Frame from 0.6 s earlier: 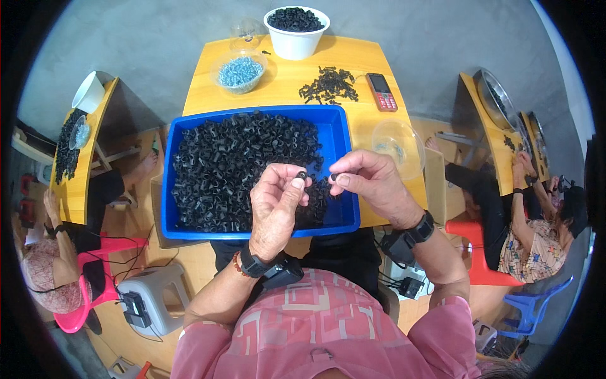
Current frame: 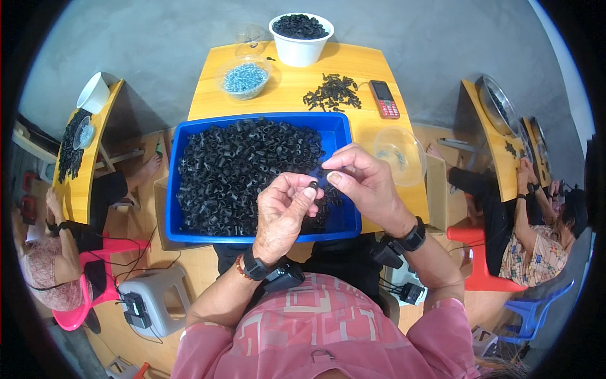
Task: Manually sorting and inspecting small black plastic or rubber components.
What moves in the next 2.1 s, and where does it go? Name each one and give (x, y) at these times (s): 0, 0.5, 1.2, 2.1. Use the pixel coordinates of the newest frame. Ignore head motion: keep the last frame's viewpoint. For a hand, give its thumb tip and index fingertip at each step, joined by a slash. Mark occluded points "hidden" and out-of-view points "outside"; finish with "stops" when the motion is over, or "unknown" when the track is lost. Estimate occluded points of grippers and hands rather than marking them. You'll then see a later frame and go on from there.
right hand: (333, 173)/(328, 166) (323, 182)/(318, 173) (322, 186)/(318, 178) (320, 205)/(325, 189)

